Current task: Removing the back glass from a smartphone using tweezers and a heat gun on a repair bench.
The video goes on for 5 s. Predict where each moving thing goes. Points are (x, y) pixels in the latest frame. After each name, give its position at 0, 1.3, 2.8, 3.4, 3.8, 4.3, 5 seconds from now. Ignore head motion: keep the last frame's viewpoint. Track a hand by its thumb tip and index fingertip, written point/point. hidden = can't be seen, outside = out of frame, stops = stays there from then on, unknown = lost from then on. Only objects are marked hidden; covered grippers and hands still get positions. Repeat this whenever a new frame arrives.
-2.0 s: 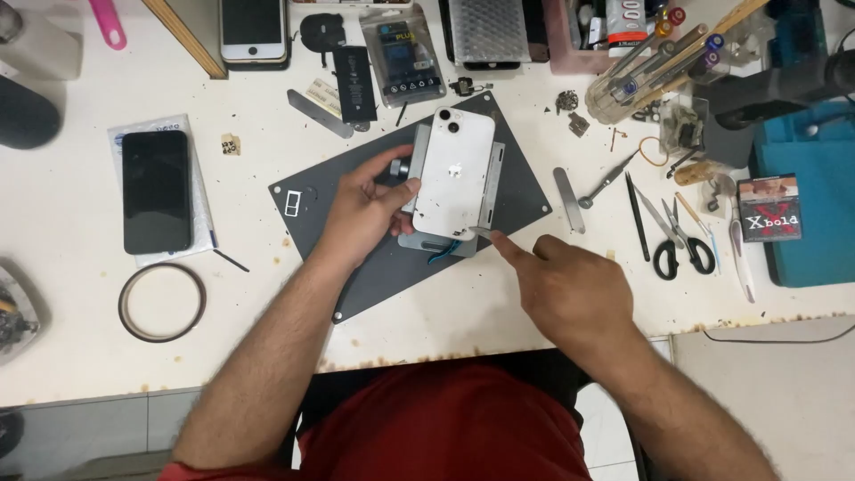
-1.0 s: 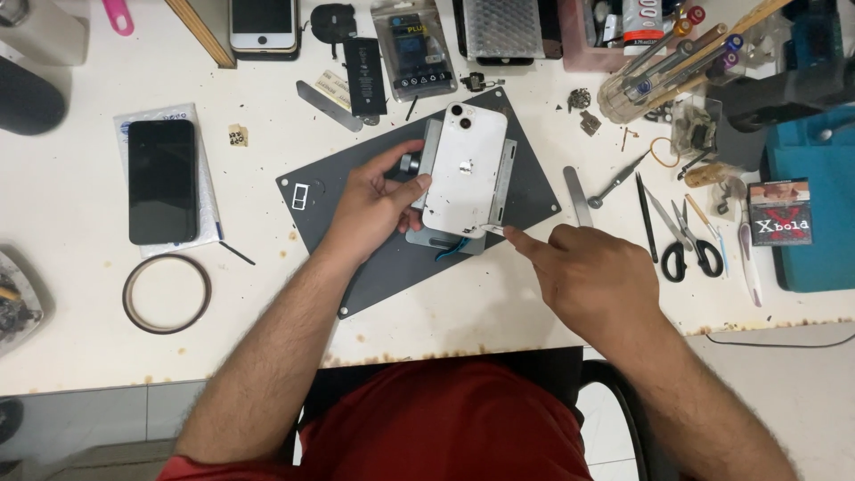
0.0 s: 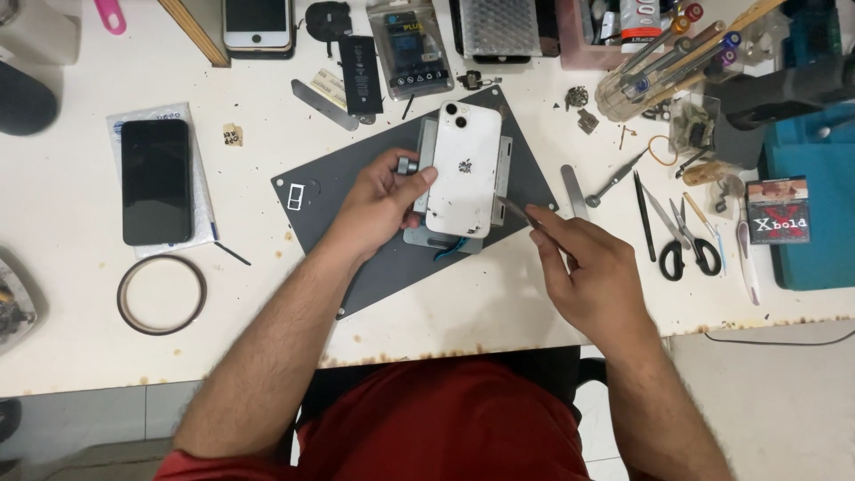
white iPhone in metal clamp holder: (465, 170) (452, 156) stops
metal scalpel: (537, 224) (519, 207) (532, 218) (579, 228) (603, 242) stops
small amber needle-tip bottle: (704, 172) (704, 172) (704, 172) (704, 172) (704, 172) (723, 176) (529, 196)
left hand: (428, 171)/(424, 163) (430, 174)/(407, 153) (427, 175)/(407, 150) (368, 144)/(384, 146) (411, 167)/(416, 164) (384, 163)/(393, 158) (391, 163)/(404, 157)
right hand: (540, 233)/(530, 213) (546, 236)/(523, 221) (550, 237)/(526, 218) (580, 243)/(573, 229) (622, 215)/(638, 199) (716, 162)/(718, 160) (522, 205)/(528, 180)

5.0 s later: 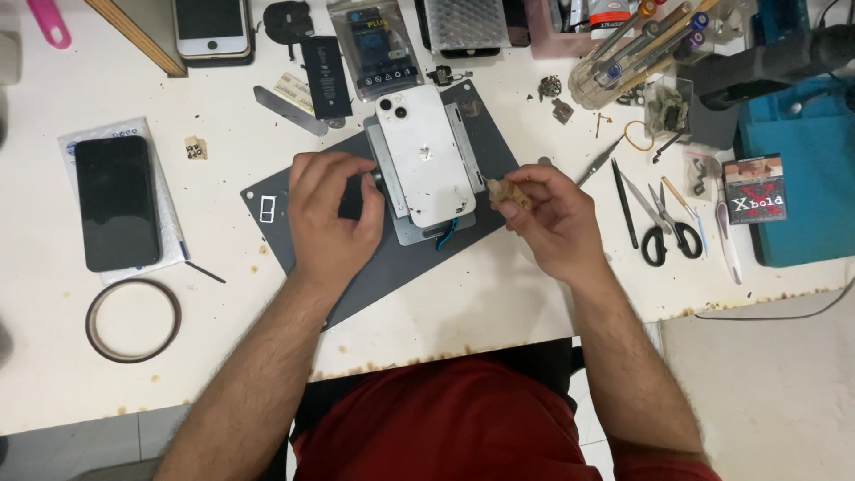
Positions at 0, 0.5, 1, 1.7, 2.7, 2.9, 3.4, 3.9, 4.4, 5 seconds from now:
metal scalpel: (584, 243) (584, 243) (584, 243) (584, 243) (584, 243) (584, 243) (584, 243) (571, 238) (550, 246) (546, 223)
small amber needle-tip bottle: (509, 195) (501, 197) (492, 193) (498, 201) (688, 141) (693, 143) (651, 158) stops
left hand: (363, 172)/(376, 166) (367, 175)/(380, 169) (367, 176)/(380, 170) (366, 176)/(379, 172) (364, 167)/(366, 180) (359, 165)/(362, 187) (347, 156)/(350, 172) (375, 171)/(352, 152) (401, 182)/(390, 167) (404, 183)/(394, 167)
right hand: (502, 206)/(507, 179) (511, 184)/(497, 177) (499, 181)/(489, 179) (500, 186)/(491, 186) (680, 136)/(705, 126) (693, 148)/(704, 129) (637, 168)/(666, 141) (564, 251)/(559, 234) (556, 261)/(553, 244) (539, 235)/(542, 209)

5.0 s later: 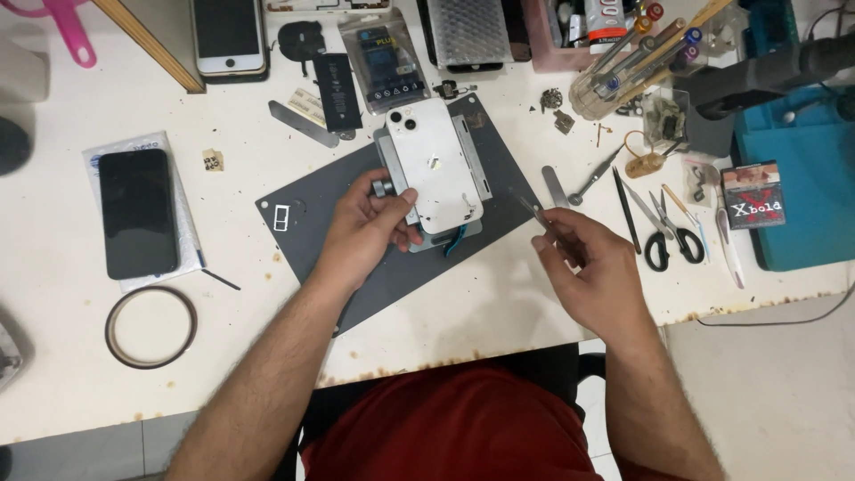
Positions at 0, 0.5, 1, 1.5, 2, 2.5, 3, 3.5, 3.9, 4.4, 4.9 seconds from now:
metal scalpel: (550, 227) (538, 223) (537, 226) (504, 221) (501, 219) (499, 220) (500, 216) (509, 219) (519, 223) (517, 165) (514, 184)
left hand: (411, 193)/(400, 178) (410, 190)/(403, 178) (408, 186)/(397, 174) (413, 197)/(390, 167) (413, 198)/(390, 163) (414, 199)/(391, 163) (413, 198)/(390, 165) (412, 201)/(389, 165) (410, 197)/(389, 166) (409, 181)/(398, 165) (404, 186)/(406, 163)
right hand: (542, 242)/(545, 217) (540, 234)/(536, 215) (540, 230)/(523, 206) (528, 236)/(508, 227) (534, 239)/(511, 228) (532, 237)/(506, 226) (536, 240)/(511, 228) (538, 247)/(513, 225) (542, 241)/(514, 222) (499, 174)/(497, 169) (482, 210)/(478, 212)

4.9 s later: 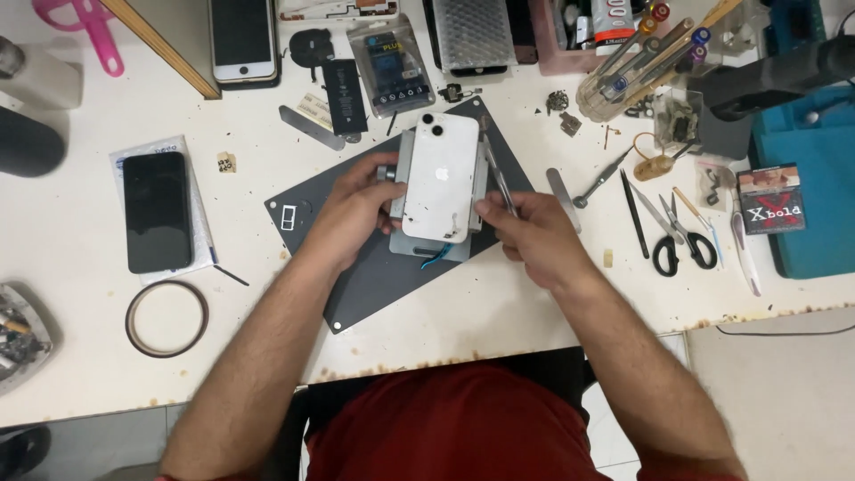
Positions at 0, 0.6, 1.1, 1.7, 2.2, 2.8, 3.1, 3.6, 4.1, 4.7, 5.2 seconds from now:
white iPhone in metal clamp holder: (441, 178) (452, 183) (451, 185) (450, 183) (449, 185) (448, 180) (449, 182) (461, 190) stops
metal scalpel: (502, 184) (498, 233) (472, 228) (470, 230) (461, 228) (540, 111) (484, 101) (521, 121) (538, 128) (554, 168) (465, 223)
left hand: (402, 186)/(406, 164) (403, 150)/(416, 128) (452, 250)/(468, 249) (447, 236)/(469, 240) (448, 237)/(470, 241) (443, 236)/(462, 236) (444, 234)/(460, 238) (437, 233)/(449, 243) (434, 240)/(448, 247) (431, 254)/(444, 254) (439, 231)/(455, 247)
right hand: (480, 210)/(477, 212) (487, 242)/(480, 241) (487, 240)/(473, 226) (493, 254)/(470, 233) (486, 246)/(464, 227) (514, 132)/(534, 144) (459, 117)/(481, 126) (489, 133)/(512, 145) (503, 125)/(525, 147) (539, 176)/(539, 166) (484, 232)/(469, 218)

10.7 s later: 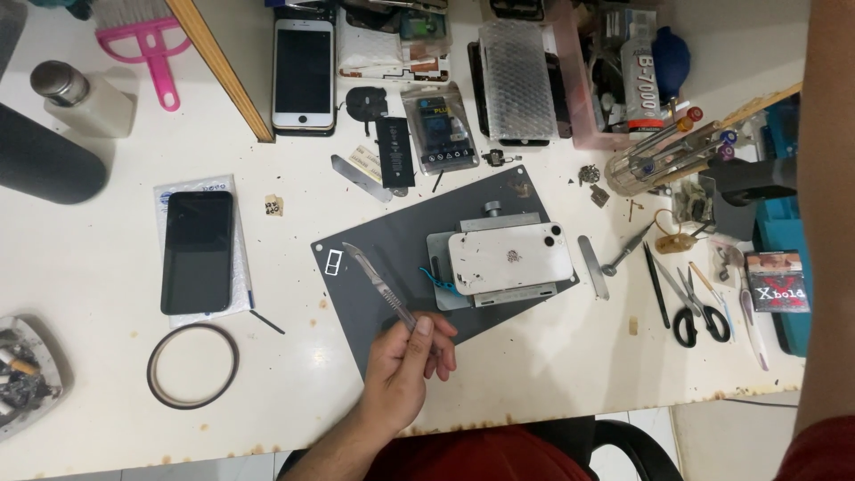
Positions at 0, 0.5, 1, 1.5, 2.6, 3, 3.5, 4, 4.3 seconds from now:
metal scalpel: (391, 298) (393, 296) (390, 298) (417, 304) (526, 287) (514, 288) stops
left hand: (424, 322)/(451, 336) (427, 323)/(454, 336) (425, 323)/(452, 336) (449, 330)/(472, 347) (491, 294)/(502, 303) (493, 295)/(507, 301) (492, 295)/(507, 305) stops

